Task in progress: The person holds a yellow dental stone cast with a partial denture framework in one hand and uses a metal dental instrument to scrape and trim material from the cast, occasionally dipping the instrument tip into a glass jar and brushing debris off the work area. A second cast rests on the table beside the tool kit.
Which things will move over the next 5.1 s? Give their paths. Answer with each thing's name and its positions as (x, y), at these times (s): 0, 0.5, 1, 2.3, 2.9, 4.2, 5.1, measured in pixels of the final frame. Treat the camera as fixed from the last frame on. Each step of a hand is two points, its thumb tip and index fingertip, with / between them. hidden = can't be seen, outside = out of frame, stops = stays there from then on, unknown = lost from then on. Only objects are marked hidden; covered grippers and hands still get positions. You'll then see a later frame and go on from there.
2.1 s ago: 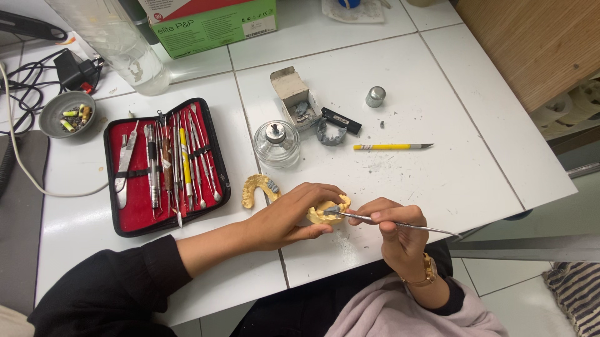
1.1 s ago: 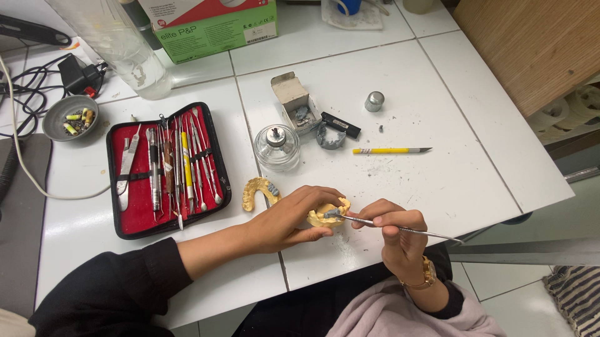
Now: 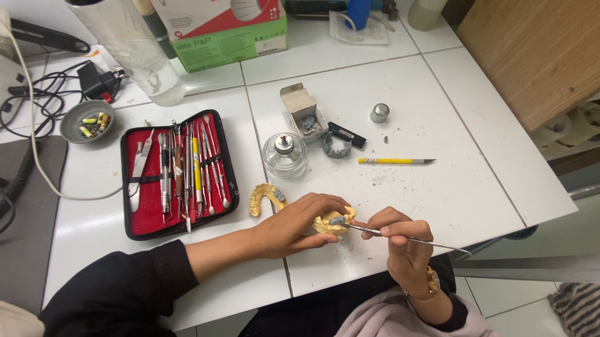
double-ended metal dental instrument: (405, 238) (406, 237) (404, 237) (424, 223) (418, 225) (406, 233) (324, 158)
right hand: (396, 242)/(387, 230) (397, 240)/(389, 227) (396, 238)/(390, 225) (408, 217)/(409, 222) (402, 219)/(403, 222) (391, 229)/(405, 231) (323, 164)/(333, 161)

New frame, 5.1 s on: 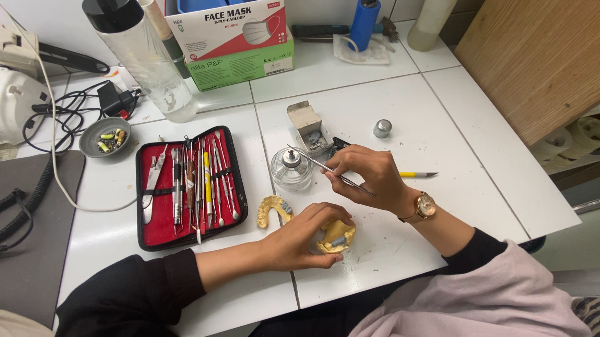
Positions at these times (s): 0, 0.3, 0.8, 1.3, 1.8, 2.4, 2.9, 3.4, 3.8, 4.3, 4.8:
double-ended metal dental instrument: (331, 171) (330, 172) (331, 173) (332, 173) (334, 172) (332, 172) (333, 172) (333, 172) (331, 172) (385, 196) (415, 231)
left hand: (338, 262)/(347, 225) (340, 261)/(348, 224) (339, 261)/(346, 227) (340, 256)/(332, 229) (343, 252)/(333, 226) (341, 251)/(332, 225) (342, 252)/(333, 227) (344, 252)/(335, 226) (343, 251)/(333, 226) (343, 251)/(335, 221) (344, 253)/(335, 226)
right hand: (329, 177)/(339, 174) (328, 178)/(339, 175) (327, 179)/(339, 176) (328, 178)/(339, 176) (327, 177)/(340, 176) (328, 177)/(340, 175) (328, 177)/(338, 175) (328, 177)/(339, 175) (329, 178)/(339, 175) (390, 207)/(404, 208) (411, 230)/(420, 236)

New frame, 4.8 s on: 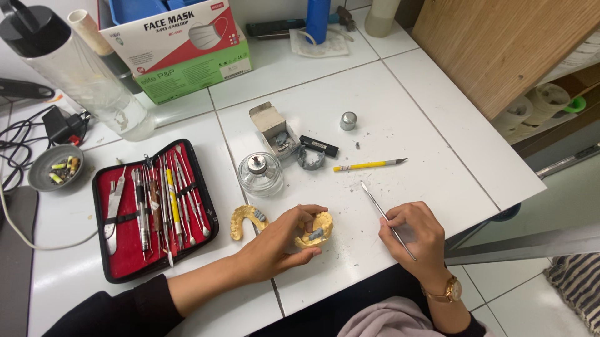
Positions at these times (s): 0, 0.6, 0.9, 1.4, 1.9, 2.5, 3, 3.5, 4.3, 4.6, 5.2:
yellow dental stone cast with full base and blue wax: (315, 230) (315, 230) (315, 231) (316, 230) (316, 230) (315, 230) (315, 230) (314, 231) (300, 232) (310, 238) (312, 239)
double-ended metal dental instrument: (388, 221) (379, 222) (377, 224) (381, 222) (384, 227) (379, 226) (381, 223) (377, 227) (381, 224) (383, 224) (376, 218)
left hand: (319, 255)/(308, 229) (322, 255)/(310, 229) (320, 255)/(309, 228) (321, 255)/(309, 228) (320, 255)/(309, 229) (321, 254)/(308, 230) (320, 255)/(308, 230) (320, 256)/(307, 230) (308, 267)/(282, 227) (318, 263)/(313, 221) (315, 262)/(322, 217)
right hand: (384, 221)/(393, 226) (375, 226)/(380, 230) (373, 228)/(381, 233) (379, 225)/(386, 228) (379, 225)/(388, 231) (376, 228)/(385, 233) (378, 226)/(386, 231) (374, 228)/(383, 234) (379, 225)/(388, 226) (381, 225)/(388, 224) (372, 222)/(380, 218)

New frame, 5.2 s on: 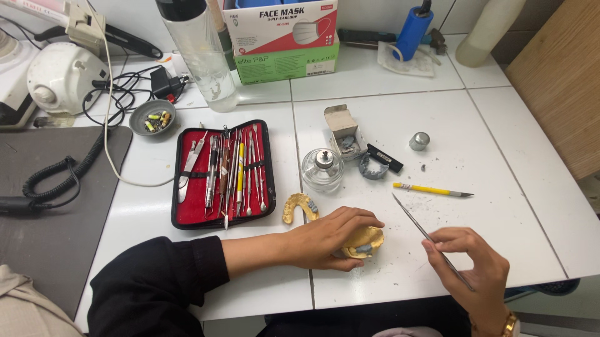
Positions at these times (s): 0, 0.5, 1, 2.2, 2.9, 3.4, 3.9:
double-ended metal dental instrument: (433, 242) (370, 183) (372, 184) (426, 271) stops
right hand: (428, 246)/(438, 243) (361, 186)/(373, 184) (363, 188)/(375, 186) (403, 258)/(425, 259) (400, 259)/(418, 258) (401, 259)/(418, 258) (405, 258)/(423, 258)

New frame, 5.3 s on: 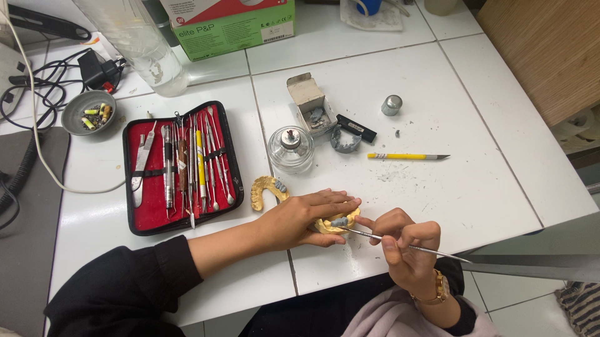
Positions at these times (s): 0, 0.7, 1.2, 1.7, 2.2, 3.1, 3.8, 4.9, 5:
double-ended metal dental instrument: (406, 245) (409, 246) (410, 246) (431, 238) (429, 221) (419, 213) (343, 158) (549, 228) (464, 224)
right hand: (385, 236)/(402, 235) (386, 235)/(404, 234) (388, 235)/(405, 235) (417, 228)/(442, 229) (416, 212)/(429, 216) (404, 208)/(408, 204) (343, 154)/(334, 152) (523, 224)/(544, 219) (452, 221)/(465, 218)

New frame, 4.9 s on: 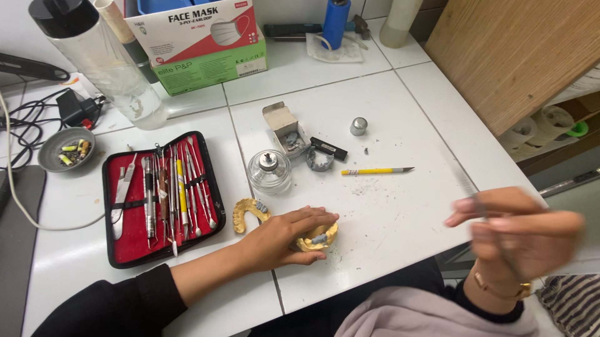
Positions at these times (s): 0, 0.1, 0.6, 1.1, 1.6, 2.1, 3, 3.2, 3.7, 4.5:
double-ended metal dental instrument: (487, 220) (427, 226) (392, 227) (384, 230) (395, 226) (397, 223) (386, 230) (396, 228) (388, 230) (373, 236)
right hand: (468, 219)/(483, 213) (417, 224)/(427, 220) (387, 221)/(394, 230) (380, 226)/(389, 236) (391, 220)/(394, 227) (394, 215)/(399, 225) (382, 225)/(387, 234) (390, 220)/(395, 229) (385, 224)/(393, 236) (370, 230)/(377, 242)

